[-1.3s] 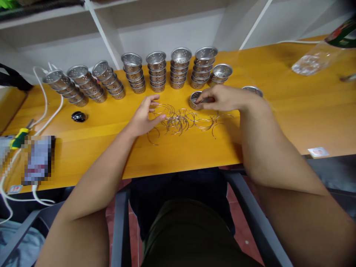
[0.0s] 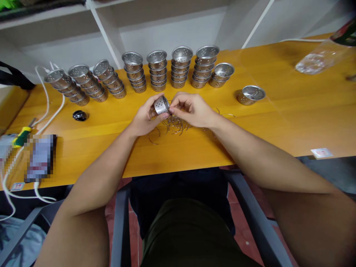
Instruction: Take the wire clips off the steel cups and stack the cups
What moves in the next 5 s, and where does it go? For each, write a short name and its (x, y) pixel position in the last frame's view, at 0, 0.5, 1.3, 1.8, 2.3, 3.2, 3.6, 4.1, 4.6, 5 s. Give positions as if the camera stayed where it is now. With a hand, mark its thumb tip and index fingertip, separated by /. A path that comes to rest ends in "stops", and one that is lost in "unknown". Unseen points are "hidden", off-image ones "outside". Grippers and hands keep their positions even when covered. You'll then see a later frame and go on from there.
perforated steel cup: (161, 106) (153, 101) (255, 39) (228, 66) stops
perforated steel cup: (251, 95) (251, 95) (251, 95) (251, 95) (251, 95) (243, 90) (195, 93) (163, 108) stops
curved wire clip: (169, 108) (172, 118) hidden hidden hidden hidden hidden hidden hidden hidden
left hand: (165, 119)/(165, 96) (158, 113)/(149, 89) (160, 112)/(153, 93) (160, 112)/(154, 95) (161, 112)/(155, 95) (161, 113)/(155, 95) (164, 119)/(159, 97) (168, 121)/(164, 100) (169, 123)/(165, 105) (168, 123)/(164, 105)
right hand: (165, 114)/(171, 112) (174, 123)/(171, 119) (235, 59)/(266, 32) (218, 75)/(231, 60) (213, 65)/(221, 59) (229, 100)/(229, 90) (188, 96)/(186, 85) (175, 120)/(160, 102) (174, 116)/(161, 100) (174, 122)/(161, 104)

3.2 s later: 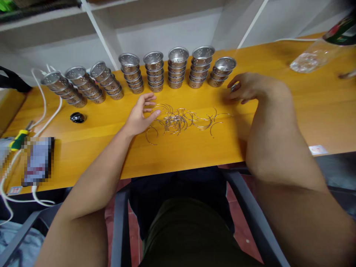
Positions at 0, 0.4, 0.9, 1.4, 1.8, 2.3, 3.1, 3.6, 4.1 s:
perforated steel cup: (238, 90) (190, 94) (160, 109) (160, 109) (161, 110) (161, 108) (160, 107) (166, 106) (244, 46)
curved wire clip: hidden hidden (167, 111) (167, 110) (167, 111) (167, 110) (175, 98) hidden hidden
left hand: (159, 114)/(153, 96) (162, 119)/(156, 98) (165, 122)/(161, 101) (167, 124)/(162, 105) (165, 123)/(161, 106) (165, 123)/(161, 103) (163, 121)/(157, 100) (164, 124)/(160, 98) (161, 115)/(156, 98)
right hand: (226, 100)/(226, 90) (185, 97)/(183, 86) (172, 120)/(158, 103) (172, 117)/(158, 101) (172, 122)/(158, 105) (164, 118)/(171, 115) (181, 102)/(181, 103) (168, 124)/(164, 91) (231, 57)/(226, 57)

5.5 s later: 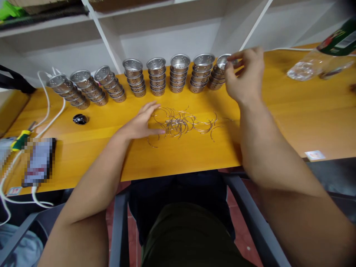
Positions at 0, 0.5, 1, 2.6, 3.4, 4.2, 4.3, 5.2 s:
pile of wire clips: (179, 124) (179, 124) (180, 123) (199, 119) stops
perforated steel cup: (58, 82) (58, 82) (58, 82) (61, 82) (53, 51) (157, 110) stops
curved wire clip: hidden hidden hidden hidden hidden (186, 103) (186, 101) (185, 94)
left hand: (161, 135)/(159, 107) (156, 135)/(154, 114) (166, 123)/(161, 105) (98, 79)/(65, 78) (134, 46)/(89, 5) (169, 121)/(156, 101) (169, 122)/(157, 101) (168, 124)/(153, 102)
right hand: (220, 72)/(221, 60) (205, 132)/(205, 119) (197, 134)/(184, 111) (185, 117)/(183, 113) (186, 118)/(182, 115) (185, 109)/(185, 110) (182, 107)/(184, 107) (181, 95)/(181, 96)

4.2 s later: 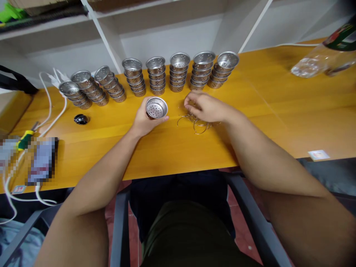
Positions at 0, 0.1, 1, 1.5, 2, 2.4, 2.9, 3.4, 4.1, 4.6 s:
perforated steel cup: (156, 109) (157, 109) (157, 110) (158, 105) (155, 108) (162, 111) (165, 113) (167, 112) (164, 115) (164, 114)
curved wire clip: (186, 102) (185, 100) (185, 92) (181, 97) (178, 100) (173, 101) (172, 104) (171, 104) (169, 116) (166, 116)
left hand: (168, 120)/(155, 100) (169, 121)/(157, 101) (168, 123)/(153, 102) (166, 121)/(156, 96) (171, 121)/(155, 98) (170, 125)/(160, 102) (174, 128)/(165, 104) (177, 130)/(166, 103) (173, 129)/(167, 107) (173, 126)/(167, 106)
right hand: (184, 108)/(184, 109) (182, 106)/(184, 106) (181, 94)/(181, 94) (178, 99)/(179, 97) (174, 102)/(177, 103) (171, 104)/(173, 103) (169, 107)/(171, 106) (170, 109)/(170, 105) (168, 124)/(174, 118) (165, 124)/(172, 119)

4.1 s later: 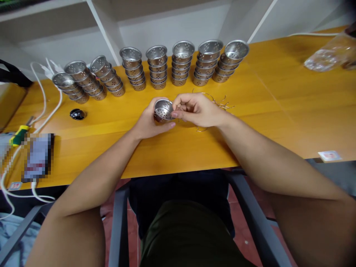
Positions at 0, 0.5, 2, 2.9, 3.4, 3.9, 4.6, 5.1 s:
perforated steel cup: (164, 111) (164, 109) (160, 105) (148, 101) stops
curved wire clip: (169, 112) (167, 112) (163, 108) hidden hidden hidden hidden hidden
left hand: (174, 126)/(168, 102) (174, 123)/(167, 101) (172, 119)/(162, 94) (150, 111)/(141, 93) (80, 97)/(41, 72) (82, 93)/(55, 79) (87, 92)/(49, 82) unknown
right hand: (168, 121)/(175, 114) (165, 121)/(172, 115) (175, 116)/(162, 112) (175, 111)/(169, 105) (177, 108)/(171, 102) (176, 107)/(171, 102) (168, 114)/(156, 103) (151, 105)/(147, 108)

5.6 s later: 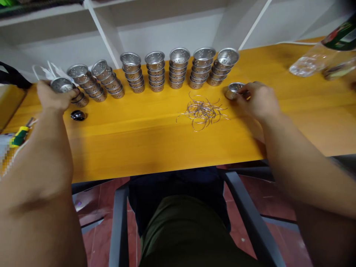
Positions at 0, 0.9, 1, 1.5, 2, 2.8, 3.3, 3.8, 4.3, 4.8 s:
short stack of steel cups: (63, 87) (44, 60) (87, 69) (158, 102) (165, 90) (166, 97) stops
perforated steel cup: (75, 96) (68, 75) (105, 84) (156, 110) (151, 111) (146, 102) (151, 103) (153, 104) stops
curved wire clip: hidden hidden hidden hidden hidden hidden hidden hidden (191, 87) (178, 102)
left hand: (79, 97)/(51, 87) (55, 66)/(43, 54) (89, 80)/(80, 63) (163, 123)/(159, 96) (161, 120)/(149, 92) (160, 114)/(143, 90) (161, 117)/(148, 93) (163, 118)/(150, 93) (162, 117)/(151, 94) (160, 121)/(153, 95)
right hand: (237, 99)/(236, 97) (233, 87)/(230, 82) (212, 93)/(209, 86) (160, 119)/(163, 110) (163, 104)/(169, 100) (196, 100)/(193, 100) (197, 111)/(195, 114) unknown

